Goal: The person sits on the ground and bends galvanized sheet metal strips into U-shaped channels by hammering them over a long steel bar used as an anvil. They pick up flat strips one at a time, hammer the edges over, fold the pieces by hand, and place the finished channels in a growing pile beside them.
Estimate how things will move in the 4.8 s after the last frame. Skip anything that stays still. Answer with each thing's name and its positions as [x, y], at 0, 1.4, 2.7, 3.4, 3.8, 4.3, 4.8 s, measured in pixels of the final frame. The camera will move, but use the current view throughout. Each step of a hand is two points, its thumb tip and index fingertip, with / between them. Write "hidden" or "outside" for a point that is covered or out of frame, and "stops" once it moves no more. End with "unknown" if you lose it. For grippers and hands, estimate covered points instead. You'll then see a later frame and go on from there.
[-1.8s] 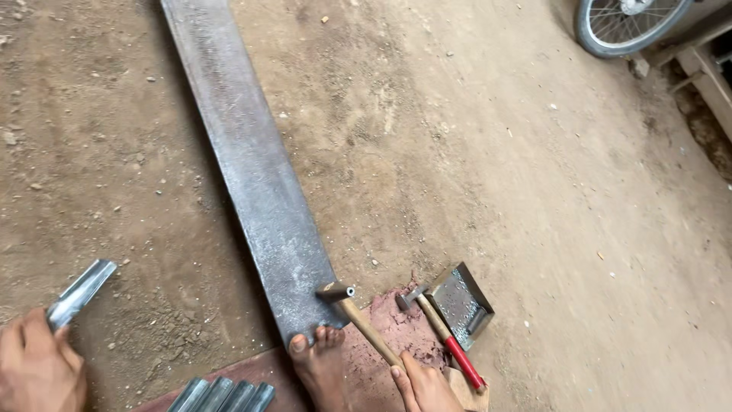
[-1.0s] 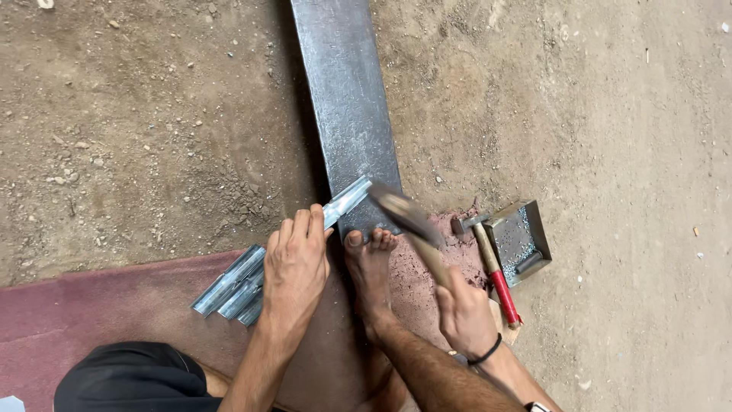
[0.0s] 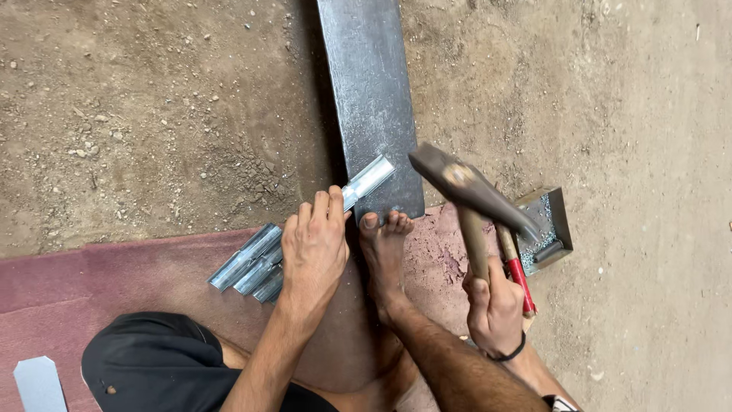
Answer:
wooden-handled hammer: [471, 217] [462, 245] [469, 200] [433, 265] stops
galvanized metal channel: [357, 189] [364, 187] [371, 183] [239, 306] [291, 300] [227, 195] [234, 192]
left hand: [341, 217]/[332, 190] [359, 211]/[346, 186] [360, 209]/[346, 181] [264, 316]/[254, 294] [314, 320]/[290, 290] [261, 229]/[223, 190] [253, 223]/[228, 188]
right hand: [474, 271]/[466, 269] [467, 283]/[460, 280] [382, 238]/[376, 213] [376, 225]/[388, 225] [396, 224]/[386, 206] [283, 236]/[280, 217] [258, 205]/[257, 201]

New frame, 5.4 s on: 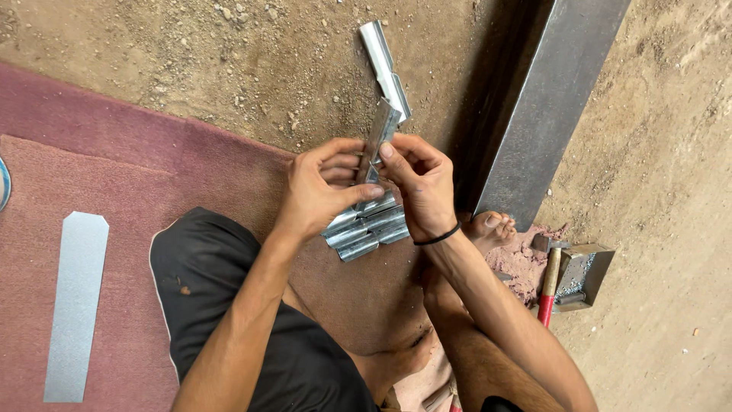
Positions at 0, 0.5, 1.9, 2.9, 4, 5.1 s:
galvanized metal channel: [373, 154] [369, 146] [313, 91] stops
galvanized metal channel: hidden [391, 152] [427, 69] stops
galvanized metal channel: hidden hidden [328, 204] [355, 161] [358, 161] [314, 116]
left hand: [380, 194]/[364, 146] [374, 193]/[366, 151] [286, 116]/[278, 105] [366, 173]/[363, 152] [367, 183]/[356, 149] [332, 135]/[299, 90]
right hand: [388, 148]/[383, 140] [409, 140]/[402, 133] [361, 202]/[353, 181] [378, 185]/[375, 175] [372, 204]/[367, 194] [365, 216]/[364, 190]

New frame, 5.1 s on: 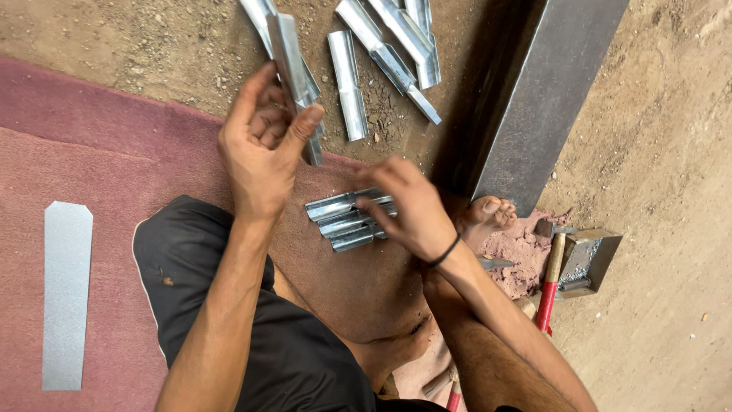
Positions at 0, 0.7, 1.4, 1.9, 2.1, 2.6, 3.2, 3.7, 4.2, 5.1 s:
galvanized metal channel: [343, 205] [359, 201] [362, 143] [359, 139] [351, 135] [356, 135] [352, 123] hidden hidden hidden
galvanized metal channel: [349, 223] [349, 223] [349, 223] [349, 223] [349, 223] [349, 223] [349, 223] [358, 221] [364, 174] [350, 148]
left hand: [320, 111]/[284, 62] [281, 103]/[281, 101] [372, 159]/[356, 140] [372, 168]/[356, 124] [369, 162]/[348, 118] [371, 170]/[354, 124] [369, 160]/[350, 113] [350, 135]/[314, 87] [375, 172]/[376, 135] [374, 167]/[361, 126]
right hand: [360, 199]/[358, 171] [379, 201]/[377, 190] [371, 188]/[374, 161] [378, 181]/[386, 170] [390, 162]/[421, 119] [367, 192]/[371, 174] [364, 186]/[367, 162] [369, 221]/[373, 202] [377, 185]/[376, 167] [363, 190]/[367, 169]

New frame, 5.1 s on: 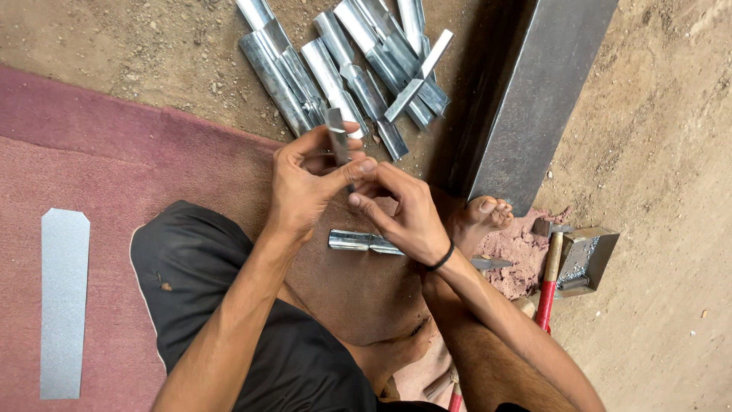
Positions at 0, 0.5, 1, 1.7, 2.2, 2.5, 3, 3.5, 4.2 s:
galvanized metal channel: [341, 147] [351, 151] [340, 169] [286, 124] hidden hidden hidden hidden hidden
galvanized metal channel: [367, 243] [367, 243] [367, 243] [367, 243] [363, 230] [377, 168] [343, 162] [359, 148] [370, 175]
left hand: [368, 168]/[354, 128] [372, 173]/[359, 131] [372, 182]/[366, 156] [310, 134]/[282, 68] [260, 109]/[273, 86] [348, 175]/[367, 138] [365, 161]/[361, 135] [362, 158]/[356, 109] [374, 172]/[369, 143]
right hand: [358, 191]/[361, 170] [367, 188]/[374, 174] [369, 197]/[378, 186] [399, 165]/[412, 139] [379, 229]/[378, 218] [397, 186]/[395, 168] [372, 188]/[383, 152] [366, 201]/[371, 177] [378, 202]/[375, 191]

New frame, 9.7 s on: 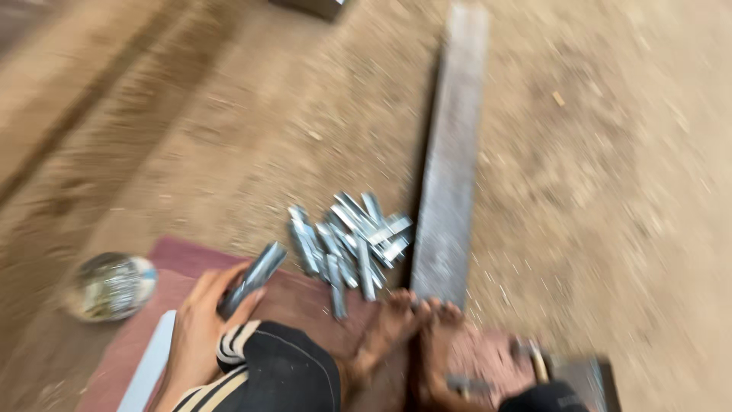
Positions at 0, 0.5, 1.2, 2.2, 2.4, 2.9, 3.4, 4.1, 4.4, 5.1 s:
wooden-handled hammer: [469, 386] [469, 386] [469, 386] [525, 342] [475, 317] [508, 331] [471, 313] [459, 347] stops
square metal tray of rivets: [583, 385] [583, 385] [583, 385] [583, 385] [583, 385] [583, 385] [583, 385] [583, 385] [597, 389] [539, 289]
galvanized metal channel: [252, 280] [428, 274] [425, 274] [431, 277] [430, 277] [431, 278] [432, 275] [412, 268] [412, 272] [398, 263]
left hand: [259, 302]/[246, 274] [428, 285]/[430, 261] [425, 287]/[426, 263] [428, 287]/[429, 265] [429, 288]/[429, 266] [429, 289]/[429, 266] [430, 285]/[431, 262] [411, 264]/[396, 259] [413, 267]/[397, 261] [401, 255]/[385, 250]
right hand: [501, 366]/[506, 365] [562, 392]/[570, 394] [418, 349]/[426, 346] [429, 338]/[431, 334] [431, 335]/[437, 330] [433, 327]/[438, 333] [437, 326]/[433, 332] outside/[575, 411] [562, 407]/[565, 402] [514, 318]/[508, 299]

